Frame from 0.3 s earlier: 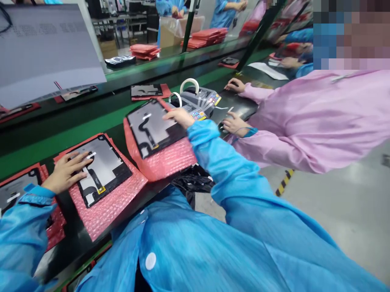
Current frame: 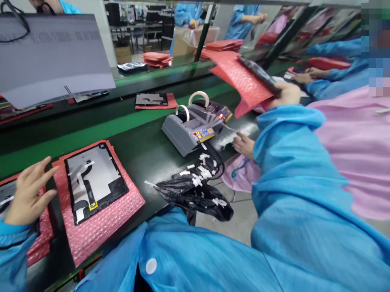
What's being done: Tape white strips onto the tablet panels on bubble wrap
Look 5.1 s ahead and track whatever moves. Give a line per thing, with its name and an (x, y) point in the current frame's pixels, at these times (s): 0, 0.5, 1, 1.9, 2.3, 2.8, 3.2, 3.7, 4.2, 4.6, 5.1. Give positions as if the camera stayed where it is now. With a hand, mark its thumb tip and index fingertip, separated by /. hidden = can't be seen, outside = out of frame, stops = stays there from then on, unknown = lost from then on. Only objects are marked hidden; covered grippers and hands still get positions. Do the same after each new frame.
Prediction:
tablet panel on pink bubble wrap: (178, 137) (212, 125) (243, 113) hidden hidden hidden hidden hidden hidden hidden hidden
white tape strip: hidden hidden (206, 148) (219, 142) (135, 152) (122, 152) (119, 149) (119, 151) (114, 161) (112, 163) (113, 166)
white tape strip: hidden hidden hidden (203, 146) (131, 171) (115, 170) (116, 167) (117, 168) hidden hidden hidden
left hand: (53, 191)/(55, 168) (56, 193)/(60, 173) (76, 189)/(81, 173) (103, 175)/(107, 170) (129, 172)/(127, 170) (116, 169)/(113, 176) (111, 166)/(110, 170) (112, 168)/(113, 172) (108, 159)/(108, 162) (110, 161)/(109, 167) (109, 164)/(109, 169)

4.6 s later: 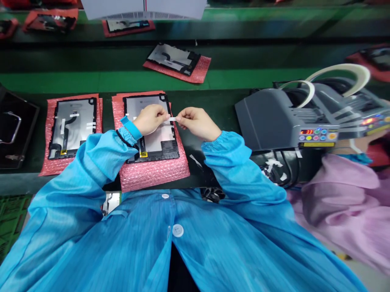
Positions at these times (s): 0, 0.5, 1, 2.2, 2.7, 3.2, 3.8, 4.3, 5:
tablet panel on pink bubble wrap: (151, 127) (151, 127) (149, 129) (74, 130) (74, 122) stops
tablet panel on pink bubble wrap: (173, 59) (173, 59) (173, 59) (173, 59) (127, 59) (112, 37) (144, 126) (151, 126) (151, 126)
white tape strip: hidden hidden hidden hidden hidden hidden hidden (303, 150) (162, 107)
left hand: (168, 115)/(164, 122) (164, 119)/(161, 125) (128, 113)/(124, 115) (54, 121)/(57, 120) (116, 132)/(118, 123) (99, 87)/(107, 94) (121, 121)/(119, 121) (121, 118)/(115, 112) (142, 124)/(149, 116)
right hand: (170, 119)/(177, 121) (169, 122)/(174, 123) (172, 119)/(176, 125) (84, 120)/(88, 112) (152, 61)/(156, 59) (136, 31)/(129, 31) (161, 142)/(164, 131) (308, 150)/(294, 157) (161, 107)/(167, 112)

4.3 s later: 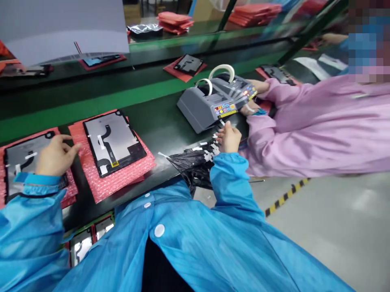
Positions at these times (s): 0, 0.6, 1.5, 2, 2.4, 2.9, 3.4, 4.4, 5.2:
white tape strip: (222, 122) (118, 125) (118, 125) hidden hidden hidden hidden hidden hidden
white tape strip: hidden hidden hidden (220, 121) (234, 120) (241, 116) (130, 118) (134, 118) (128, 128)
white tape strip: hidden hidden hidden hidden hidden (223, 120) (129, 136) (131, 135) hidden
left hand: (81, 144)/(75, 141) (106, 144)/(111, 136) (108, 146)/(111, 134) (116, 134)/(119, 123) (121, 136)/(122, 128) (126, 135)/(129, 129) (133, 134)/(129, 139) (128, 134)/(128, 138) (127, 127)/(126, 130)
right hand: (224, 122)/(221, 129) (117, 124)/(124, 127) (118, 126)/(120, 124) (220, 120)/(219, 129) (232, 117)/(230, 125) (222, 120)/(236, 120) (127, 135)/(139, 121) (133, 135)/(139, 122) (133, 135)/(133, 131)

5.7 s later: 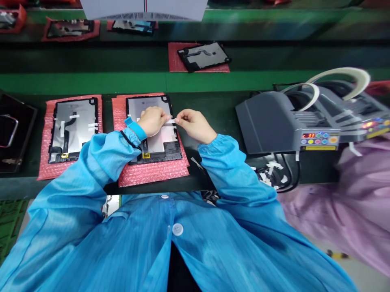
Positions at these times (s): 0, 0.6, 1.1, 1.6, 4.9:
tablet panel on pink bubble wrap: (153, 129) (153, 129) (152, 130) (148, 133) (80, 132)
white tape strip: (171, 122) (170, 124) (95, 129) stops
left hand: (167, 117)/(164, 123) (168, 120)/(164, 125) (119, 113)/(113, 117) (121, 123)/(119, 128) (293, 84)/(252, 90)

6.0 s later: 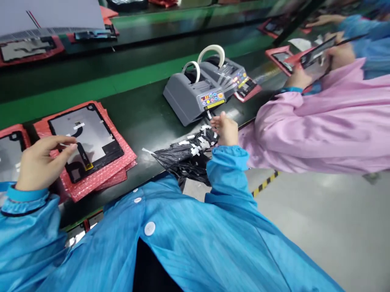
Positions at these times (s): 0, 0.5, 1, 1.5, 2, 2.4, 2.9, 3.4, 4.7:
white tape strip: (210, 116) (225, 110) (229, 105) (125, 104) (113, 103) (112, 111) (111, 114) (107, 124) (109, 130)
white tape strip: hidden hidden (209, 112) (120, 129) (109, 126) (110, 131) (111, 132) hidden hidden
left hand: (76, 143)/(78, 143) (83, 144)/(82, 144) (102, 135)/(104, 134) (124, 126)/(118, 129) (108, 125)/(105, 132) (106, 131)/(104, 136) (106, 133)/(106, 138) (100, 121)/(99, 125) (104, 130)/(103, 134)
right hand: (216, 109)/(213, 119) (220, 112)/(222, 116) (211, 111)/(225, 111) (116, 129)/(125, 110) (107, 126)/(116, 109) (110, 131)/(113, 116) (113, 133)/(114, 118) (106, 130)/(109, 126) (116, 132)/(110, 135)

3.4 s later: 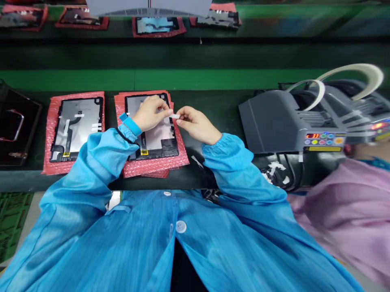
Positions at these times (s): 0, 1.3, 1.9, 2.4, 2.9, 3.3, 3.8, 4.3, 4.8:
tablet panel on pink bubble wrap: (151, 127) (151, 127) (147, 127) (78, 130) (77, 126) stops
white tape strip: (174, 116) (169, 122) (93, 124) stops
white tape strip: hidden hidden hidden hidden (301, 157) (333, 159) (336, 156) (231, 117) (190, 107)
white tape strip: hidden hidden hidden hidden hidden hidden (305, 152) (207, 135) (175, 125)
left hand: (170, 111)/(164, 114) (165, 120)/(162, 123) (118, 126)/(121, 128) (49, 130)/(48, 128) (146, 131)/(143, 124) (167, 131)/(163, 127) (169, 125)/(166, 123) (201, 134)/(198, 131) (173, 124)/(167, 128)
right hand: (172, 123)/(177, 120) (175, 127)/(168, 127) (173, 121)/(174, 123) (99, 132)/(99, 136) (310, 160)/(300, 170) (340, 159)/(320, 165) (312, 148)/(322, 160) (206, 135)/(227, 124) (174, 122)/(191, 111)

